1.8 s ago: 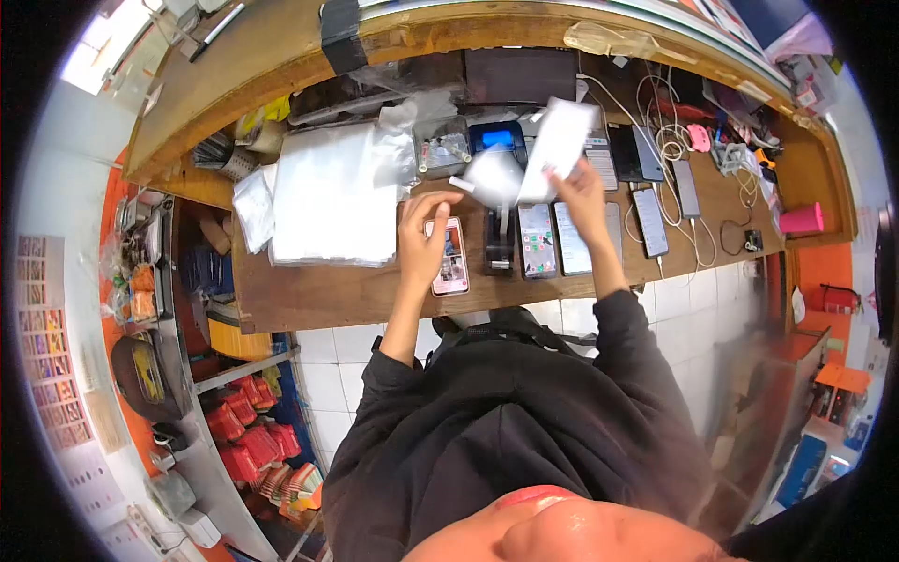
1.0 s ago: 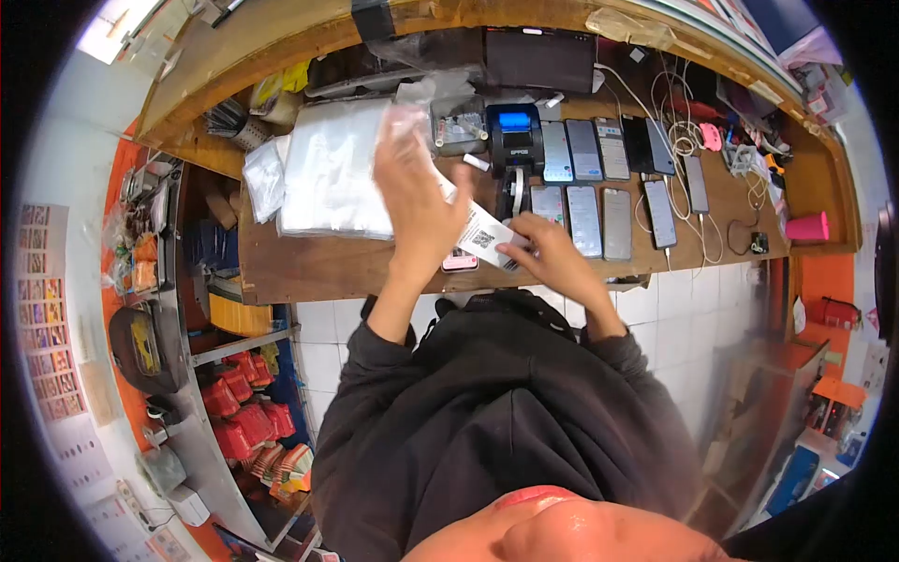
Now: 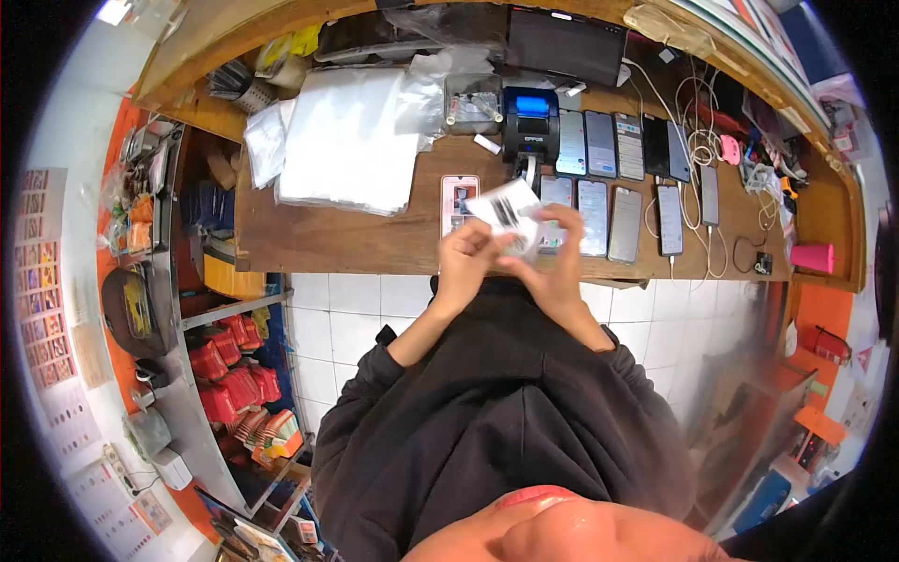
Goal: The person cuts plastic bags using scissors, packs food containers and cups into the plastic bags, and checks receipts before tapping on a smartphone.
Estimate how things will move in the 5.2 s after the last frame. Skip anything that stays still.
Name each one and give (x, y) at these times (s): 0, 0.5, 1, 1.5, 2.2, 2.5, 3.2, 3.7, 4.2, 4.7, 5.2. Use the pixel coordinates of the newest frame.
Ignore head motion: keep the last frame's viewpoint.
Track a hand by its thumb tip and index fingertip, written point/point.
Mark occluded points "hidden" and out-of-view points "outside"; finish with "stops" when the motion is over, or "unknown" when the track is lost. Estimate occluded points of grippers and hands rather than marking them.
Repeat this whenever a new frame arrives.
long printed receipt: (517, 225) (620, 102) (632, 15) (615, 9) (589, 24) stops
short paper slip with barcode: (494, 208) (484, 223) (423, 250) (436, 258) (349, 234) (358, 234) stops
left hand: (505, 240)/(499, 241) (471, 231)/(463, 245) (421, 248)/(418, 241) (448, 251)/(434, 257) (325, 243)/(332, 215) (343, 240)/(331, 223) (348, 245)/(345, 234) stops
right hand: (507, 253)/(537, 218) (658, 56)/(658, 54) outside (638, 19)/(645, 3) (460, 237)/(464, 207) (450, 233)/(457, 208) (458, 237)/(463, 218) (450, 243)/(456, 222) (448, 236)/(460, 211) (465, 237)/(468, 217) (468, 234)/(471, 213)

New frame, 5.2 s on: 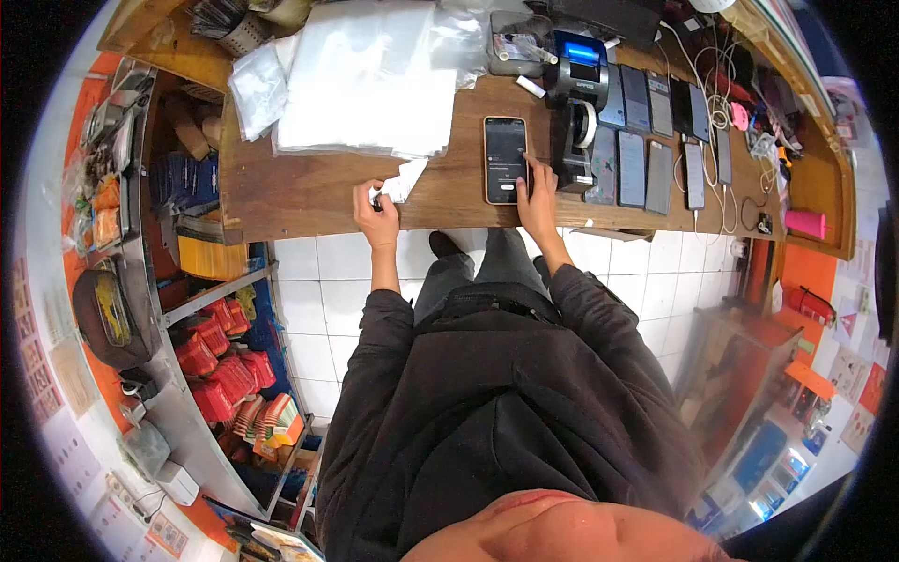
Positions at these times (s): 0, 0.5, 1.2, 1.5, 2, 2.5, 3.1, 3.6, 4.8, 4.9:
right hand: (524, 181)/(528, 157) (524, 195)/(531, 164) (510, 181)/(519, 150) (501, 165)/(534, 141) (507, 177)/(529, 138) (488, 163)/(531, 141) (502, 162)/(527, 133) (516, 171)/(523, 132) stops

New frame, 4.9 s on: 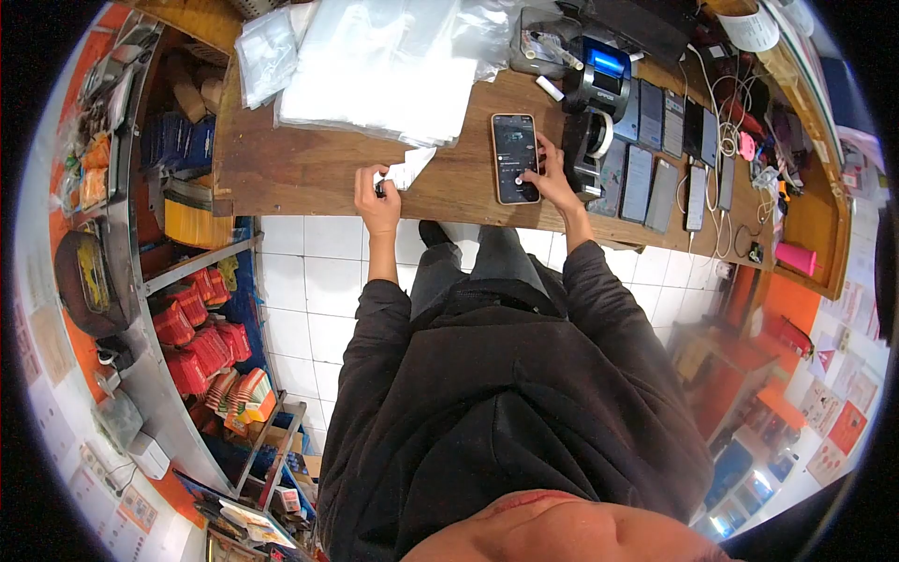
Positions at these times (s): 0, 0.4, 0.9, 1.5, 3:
short paper slip with barcode: (407, 170) (407, 170) (407, 170) (408, 171) (431, 293)
smartphone in pink case: (515, 159) (515, 159) (515, 155) (508, 160) (737, 191)
left hand: (381, 181)/(383, 171) (382, 181)/(383, 170) (383, 181)/(383, 170) (390, 184)/(389, 173) (447, 246)/(442, 244)
right hand: (523, 178)/(536, 134) (527, 170)/(535, 133) (493, 175)/(546, 135) (496, 174)/(535, 139) (739, 186)/(749, 195)

